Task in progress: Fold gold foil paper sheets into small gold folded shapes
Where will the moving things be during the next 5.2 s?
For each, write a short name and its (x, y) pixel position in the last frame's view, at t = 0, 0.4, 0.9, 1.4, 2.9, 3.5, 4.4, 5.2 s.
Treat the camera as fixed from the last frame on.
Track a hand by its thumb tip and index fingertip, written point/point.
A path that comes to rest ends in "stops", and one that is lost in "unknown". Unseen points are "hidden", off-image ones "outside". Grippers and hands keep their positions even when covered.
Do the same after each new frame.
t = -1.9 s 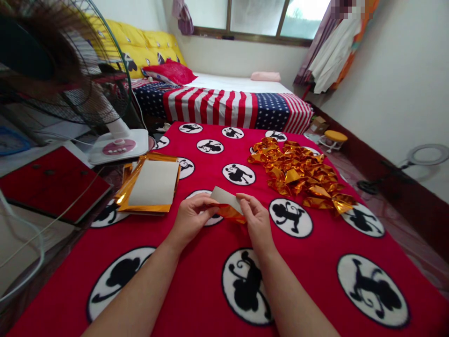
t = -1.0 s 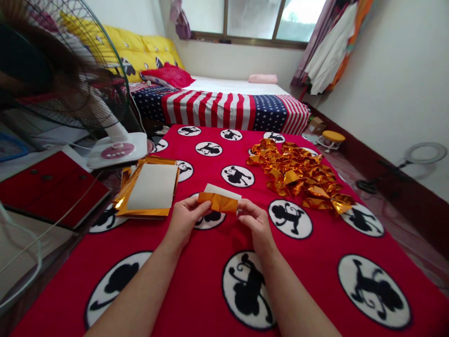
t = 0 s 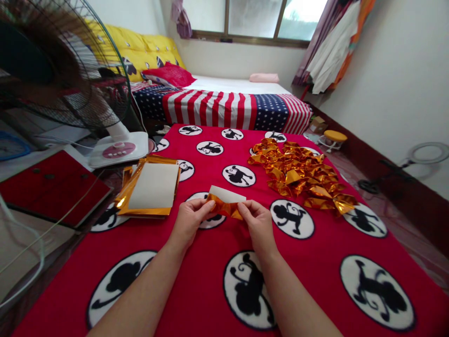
left hand: (218, 203)/(217, 204) (218, 203)/(217, 204) (219, 202)/(215, 208) (215, 203)/(215, 201) (213, 203)/(209, 207) (212, 204)/(208, 211) (215, 205)/(203, 196) (215, 202)/(202, 194)
right hand: (237, 205)/(236, 208) (238, 205)/(234, 205) (233, 209)/(242, 220) (237, 207)/(238, 210) (238, 208)/(244, 214) stops

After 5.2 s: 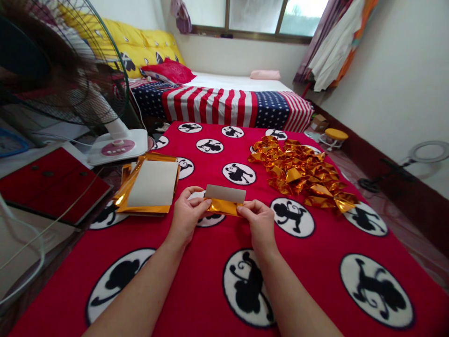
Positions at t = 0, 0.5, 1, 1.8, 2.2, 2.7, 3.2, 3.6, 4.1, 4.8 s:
left hand: (214, 200)/(202, 192) (213, 201)/(201, 192) (209, 206)/(206, 197) (207, 208)/(210, 206) (208, 208)/(212, 211) (221, 214)/(215, 213) (213, 213)/(215, 212) (207, 212)/(215, 211) (220, 209)/(210, 209) (212, 211)/(200, 214)
right hand: (239, 207)/(245, 213) (237, 206)/(248, 203) (237, 210)/(235, 206) (236, 212)/(231, 208) (236, 213)/(232, 212) (236, 213)/(231, 214) (226, 216)/(231, 216) (239, 218)/(232, 215) stops

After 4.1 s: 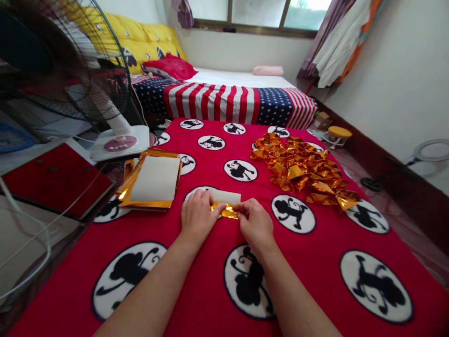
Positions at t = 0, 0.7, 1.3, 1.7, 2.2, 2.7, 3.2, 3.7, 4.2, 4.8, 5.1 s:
gold foil paper sheet with gray backing: (225, 204) (223, 203) (227, 199) (234, 195) (234, 190) (232, 191) (234, 188) (234, 194) stops
left hand: (222, 205)/(211, 205) (213, 207)/(201, 209) (216, 199)/(210, 196) (228, 186)/(232, 179) (227, 202)/(230, 203) (228, 209)/(233, 203) (226, 209)/(233, 199) (228, 199)/(226, 206) (219, 197)/(225, 194) (219, 198)/(226, 194) (226, 198)/(233, 199)
right hand: (242, 213)/(234, 210) (242, 214)/(233, 211) (242, 215)/(236, 206) (240, 214)/(233, 209) (230, 205)/(223, 192) (219, 199)/(217, 185) (217, 202)/(217, 184) (234, 219)/(229, 199) (226, 234)/(222, 216) (226, 234)/(220, 234) (243, 220)/(234, 215)

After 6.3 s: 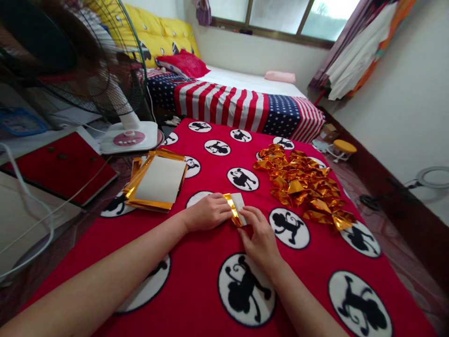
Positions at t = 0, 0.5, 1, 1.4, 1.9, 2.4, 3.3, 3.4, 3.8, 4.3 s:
gold foil paper sheet with gray backing: (235, 209) (220, 214) stops
left hand: (231, 217)/(230, 218) (216, 228)/(218, 228) (219, 232)/(223, 231) (217, 231)/(221, 231) (217, 225)/(217, 230) (217, 227)/(219, 229) (217, 224)/(217, 229) stops
right hand: (243, 228)/(238, 214) (232, 231)/(227, 232) (231, 233)/(226, 233) (232, 233)/(228, 234) (232, 233)/(230, 235) (233, 235)/(231, 235) (230, 231)/(230, 235) stops

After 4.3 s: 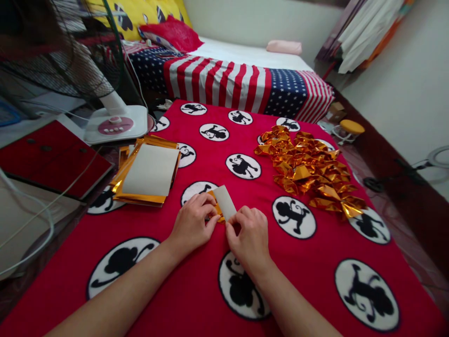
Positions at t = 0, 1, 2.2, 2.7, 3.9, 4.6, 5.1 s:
left hand: (217, 214)/(215, 219) (216, 213)/(211, 212) (217, 215)/(220, 216) (217, 215)/(220, 216) (213, 214)/(211, 189) (223, 223)/(224, 222) (216, 215)/(217, 216)
right hand: (229, 222)/(231, 228) (227, 224)/(220, 217) (229, 231)/(222, 220) (231, 233)/(223, 221) (219, 201)/(223, 201) (246, 214)/(235, 209) (235, 217)/(228, 221)

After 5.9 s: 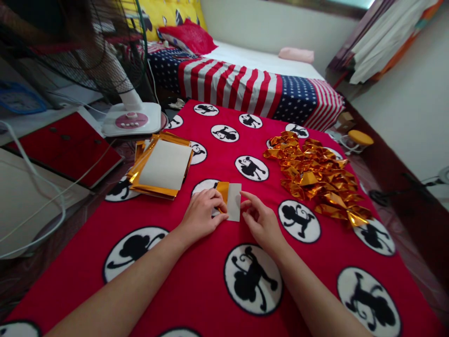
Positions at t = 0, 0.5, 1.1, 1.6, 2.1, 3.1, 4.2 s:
right hand: (247, 213)/(240, 194) (240, 210)/(233, 214) (231, 210)/(231, 211) (232, 210)/(232, 208) (230, 214)/(231, 213) (229, 212)/(229, 211) (231, 208)/(231, 205)

